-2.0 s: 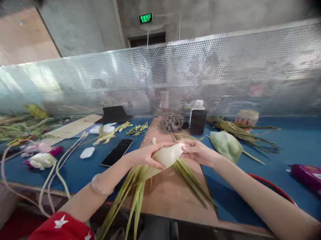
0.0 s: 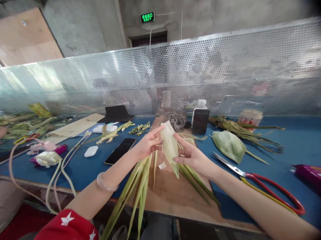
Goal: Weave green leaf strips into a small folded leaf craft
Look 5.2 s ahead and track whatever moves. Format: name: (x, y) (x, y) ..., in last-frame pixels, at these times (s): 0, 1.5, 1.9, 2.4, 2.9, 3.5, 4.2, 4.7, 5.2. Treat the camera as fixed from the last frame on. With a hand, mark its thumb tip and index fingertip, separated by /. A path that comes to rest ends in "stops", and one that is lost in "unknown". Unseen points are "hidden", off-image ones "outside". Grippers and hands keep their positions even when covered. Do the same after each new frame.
pale yellow-green husk leaf: (171, 148) (176, 139) (176, 135) (175, 139) (176, 138) (177, 141) (176, 142) (178, 143) (171, 141)
left hand: (163, 141)/(165, 126) (169, 142)/(165, 142) (173, 150)/(167, 144) (175, 152)/(173, 143) (175, 148)/(175, 144) (176, 149)/(174, 142) (178, 149)/(175, 146) (176, 151)/(174, 147) (175, 147)/(171, 142)
right hand: (175, 159)/(175, 135) (182, 152)/(181, 126) (184, 146)/(187, 122) (179, 149)/(180, 130) (180, 149)/(179, 132) (177, 149)/(178, 146) (177, 151)/(179, 147) (173, 156)/(172, 151) unknown

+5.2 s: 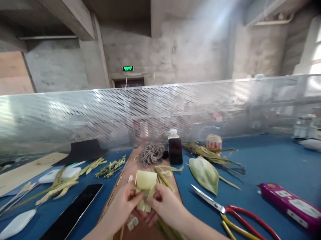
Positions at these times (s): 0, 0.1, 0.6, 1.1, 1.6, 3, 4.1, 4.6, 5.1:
pale yellow-green husk leaf: (146, 183) (146, 180) (148, 178) (144, 183) (147, 184) (155, 179) (151, 196) (153, 194) (165, 169)
left hand: (150, 192)/(147, 183) (150, 191)/(146, 181) (149, 187)/(148, 179) (145, 189)/(144, 190) (148, 192)/(148, 197) (146, 188)/(148, 183) (135, 187)/(137, 187) (135, 182)/(136, 183) (143, 191)/(143, 194)

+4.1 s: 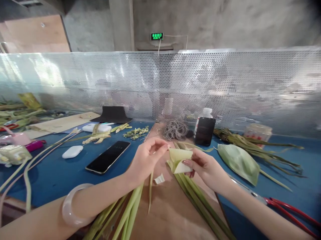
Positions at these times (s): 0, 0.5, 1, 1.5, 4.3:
pale yellow-green husk leaf: (180, 160) (182, 159) (198, 141) (193, 145) hidden
left hand: (167, 146)/(168, 147) (164, 143)/(164, 146) (172, 153)/(171, 157) (169, 145)/(168, 147) (163, 155)/(171, 149)
right hand: (183, 160)/(188, 166) (186, 159)/(188, 163) (199, 144)/(198, 140) (195, 147)/(198, 151) unknown

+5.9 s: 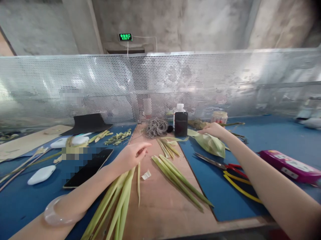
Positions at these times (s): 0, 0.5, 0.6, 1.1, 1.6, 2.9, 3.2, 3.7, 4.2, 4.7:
tapered olive-green husk leaf: (177, 182) (177, 182) (177, 182) (177, 182) (176, 182) (158, 175) (155, 177) (152, 164) (154, 162) (153, 161)
left hand: (145, 150)/(151, 145) (145, 150)/(151, 146) (145, 150)/(151, 146) (145, 150)/(151, 145) (143, 153)/(144, 154) (149, 150)/(146, 147) (152, 153)/(147, 150) (147, 153)/(150, 140) stops
right hand: (198, 132)/(204, 135) (202, 131)/(203, 133) (202, 132)/(203, 135) (205, 121)/(204, 125) (158, 164)/(166, 162) (156, 154)/(149, 147) (153, 169)/(149, 145) (155, 168)/(153, 140) (156, 162)/(154, 137) (155, 160)/(153, 138)

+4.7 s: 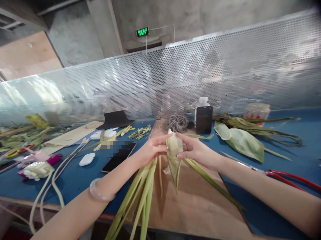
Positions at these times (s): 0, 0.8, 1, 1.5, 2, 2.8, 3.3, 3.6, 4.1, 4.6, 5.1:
tapered olive-green husk leaf: (174, 156) (174, 156) (177, 160) (175, 162) (176, 162) (172, 161) (173, 161) (170, 159) (170, 159) (174, 149) (179, 158)
left hand: (169, 149)/(173, 135) (170, 151)/(174, 136) (172, 149)/(174, 140) (172, 150)/(172, 139) (171, 148)/(170, 141) (165, 142)/(169, 143) (169, 143)/(170, 139) (167, 142)/(170, 139) (166, 141)/(167, 138) (174, 151)/(172, 138) (170, 145)/(172, 144)
right hand: (177, 155)/(173, 133) (178, 144)/(174, 137) (178, 146)/(176, 136) (177, 150)/(175, 139) (179, 149)/(175, 140) (177, 147)/(175, 140) (177, 145)/(177, 140) (174, 155)/(171, 139) (173, 166)/(167, 143) (176, 157)/(170, 140) (178, 143)/(171, 144)

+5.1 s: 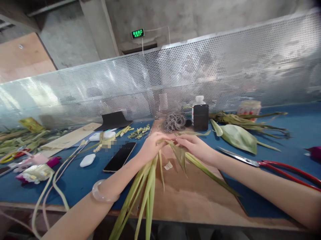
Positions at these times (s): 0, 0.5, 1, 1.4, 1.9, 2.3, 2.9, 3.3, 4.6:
tapered olive-green husk leaf: (179, 153) (168, 146) (171, 152) (176, 156) (179, 156) (181, 162) (185, 164) (186, 165) (183, 162)
left hand: (170, 142)/(172, 141) (170, 140)/(169, 140) (171, 142)/(172, 140) (171, 145)/(167, 144) (172, 151)/(173, 141) (172, 144)/(173, 145) (171, 143)/(168, 141) (169, 139)/(166, 137) (164, 135)/(162, 132)
right hand: (177, 139)/(171, 141) (190, 135)/(177, 132) (179, 139)/(177, 138) (178, 142)/(177, 138) (179, 140)/(180, 137) (175, 142)/(177, 141) (176, 144)/(176, 145) (176, 145)/(174, 144) (176, 145)/(172, 146)

